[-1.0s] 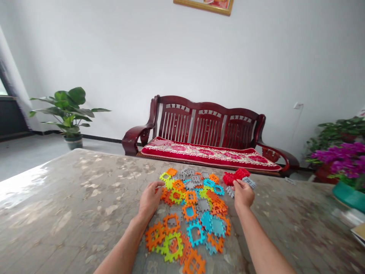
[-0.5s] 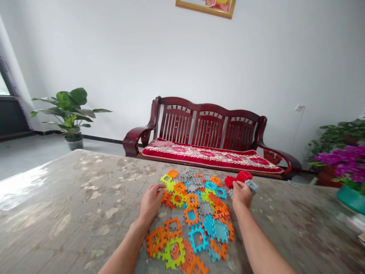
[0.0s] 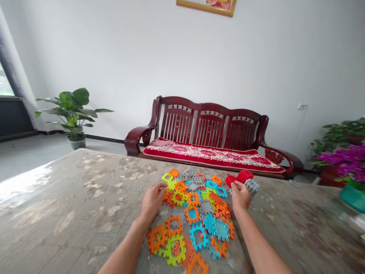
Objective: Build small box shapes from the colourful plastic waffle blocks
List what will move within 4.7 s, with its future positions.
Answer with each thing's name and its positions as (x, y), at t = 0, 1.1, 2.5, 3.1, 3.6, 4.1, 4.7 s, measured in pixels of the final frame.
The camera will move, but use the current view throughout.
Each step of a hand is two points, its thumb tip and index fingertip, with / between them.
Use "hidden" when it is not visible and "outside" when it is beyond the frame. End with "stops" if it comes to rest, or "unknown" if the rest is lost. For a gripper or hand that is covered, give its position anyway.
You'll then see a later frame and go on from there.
right hand: (233, 183)/(234, 182) (193, 209)/(187, 193) (247, 205)/(256, 199) (253, 206)/(257, 199) (254, 206)/(258, 199) (254, 206)/(257, 199) (246, 205)/(243, 199)

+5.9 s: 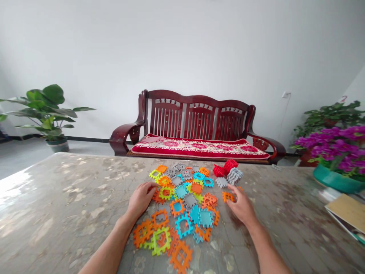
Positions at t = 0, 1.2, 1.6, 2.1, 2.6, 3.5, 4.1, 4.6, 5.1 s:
orange waffle frame block: (229, 197) (240, 188) stops
orange waffle frame block: (215, 216) (215, 216) (215, 216) (215, 216) (215, 216) (215, 216) (215, 210) (222, 197) (225, 199)
pale blue solid waffle block: (206, 218) (206, 218) (206, 218) (206, 218) (206, 218) (206, 218) (211, 223) (217, 231) (217, 231)
right hand: (229, 200)/(227, 186) (240, 190)/(248, 179) (237, 191)/(247, 183) (240, 193)/(246, 184) (240, 194)/(247, 187) (218, 205)/(218, 209) (217, 212)/(217, 211) (226, 195)/(225, 191) (232, 198)/(228, 191)

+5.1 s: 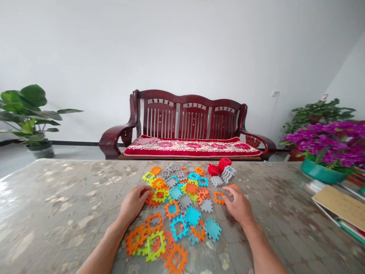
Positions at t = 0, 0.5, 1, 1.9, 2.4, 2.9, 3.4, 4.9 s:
orange waffle frame block: (220, 198) (218, 198) (235, 189) stops
orange waffle frame block: (198, 231) (198, 231) (198, 231) (198, 231) (198, 231) (198, 231) (199, 222) (219, 195)
right hand: (226, 197)/(223, 189) (219, 201)/(218, 190) (236, 189)/(245, 181) (232, 189)/(241, 182) (232, 188)/(236, 180) (202, 222)/(198, 204) (202, 230)/(192, 198) (220, 198)/(220, 189)

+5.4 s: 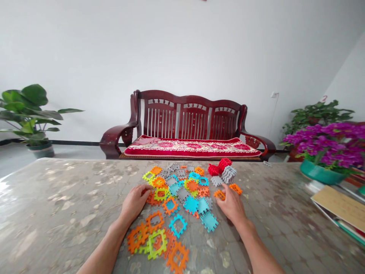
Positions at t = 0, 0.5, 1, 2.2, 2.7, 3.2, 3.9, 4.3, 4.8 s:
orange waffle frame block: (220, 195) (234, 189) stops
pale blue solid waffle block: (209, 221) (209, 221) (209, 221) (209, 221) (209, 221) (209, 221) (209, 221) (209, 221) (211, 229)
bright blue solid waffle block: (191, 204) (191, 204) (191, 204) (189, 203) (197, 184) (194, 188) stops
right hand: (219, 197)/(221, 185) (233, 188)/(243, 178) (235, 188)/(243, 177) (195, 212)/(192, 197) (198, 193)/(200, 181) (199, 199)/(202, 188) (199, 204)/(200, 201) (201, 202)/(201, 195) (213, 226)/(208, 217)

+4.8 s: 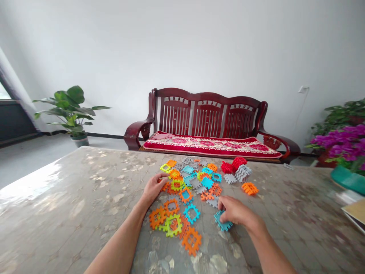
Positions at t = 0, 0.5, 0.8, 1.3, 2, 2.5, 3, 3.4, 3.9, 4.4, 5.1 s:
pale blue solid waffle block: (223, 220) (210, 189) hidden hidden hidden hidden hidden hidden hidden hidden hidden
blue waffle frame block: (192, 213) (192, 213) (191, 214) (190, 195) (193, 203) hidden hidden hidden (197, 204) stops
orange waffle frame block: (192, 241) (192, 241) (192, 241) (188, 218) (190, 229) (190, 229) (194, 221) (197, 221) (201, 226) (211, 225) (211, 225)
lime green waffle frame block: (173, 225) (173, 225) (174, 222) (174, 217) (179, 177) (183, 187) (183, 187) (183, 187) (183, 187) hidden hidden
lime green waffle frame block: (163, 227) (163, 227) (163, 227) (165, 226) (169, 223) (169, 223) (169, 223) (169, 223) (169, 223) (169, 223) (166, 223)
coral lattice waffle block: (184, 226) (184, 226) (184, 226) (184, 213) (183, 213) (182, 213) (184, 207) (184, 207) (182, 202) (176, 176) hidden
left hand: (167, 179)/(168, 177) (170, 211)/(168, 186) (172, 239)/(173, 204) (176, 219)/(174, 211) (179, 178)/(177, 170) (175, 220)/(182, 203) (181, 218)/(181, 199) (180, 219)/(179, 202) (177, 213)/(177, 203) (175, 182)/(173, 178) (169, 216)/(171, 204)
right hand: (224, 220)/(219, 211) (213, 190)/(212, 189) (196, 208)/(197, 193) (185, 223)/(184, 208) (193, 210)/(190, 200) (186, 239)/(186, 210) (195, 222)/(190, 204) (198, 220)/(191, 200) (200, 211)/(193, 198) (204, 203)/(200, 194) (205, 200)/(200, 194)

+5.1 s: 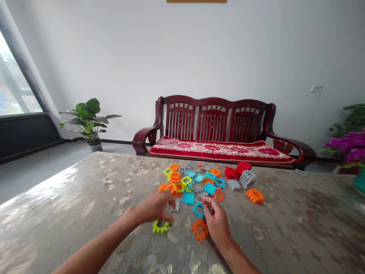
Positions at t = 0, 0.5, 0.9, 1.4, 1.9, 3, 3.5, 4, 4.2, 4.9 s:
blue waffle frame block: (200, 209) (200, 209) (200, 209) (200, 209) (200, 209) (197, 218) (195, 211) (194, 182) (194, 183) hidden
orange waffle frame block: (201, 230) (201, 230) (201, 230) (201, 230) (201, 230) (201, 230) (201, 230) (201, 230) (213, 231) (207, 195)
lime green waffle frame block: (161, 225) (164, 222) (172, 205) (176, 207) (183, 186) (180, 184) stops
left hand: (170, 220)/(173, 209) (157, 232)/(166, 217) (168, 213)/(174, 200) (171, 220)/(178, 202) (179, 194)/(181, 181) (196, 235)/(196, 220) (194, 220)/(194, 217) (198, 191)/(197, 184) (209, 241)/(205, 218) (203, 197)/(202, 185)

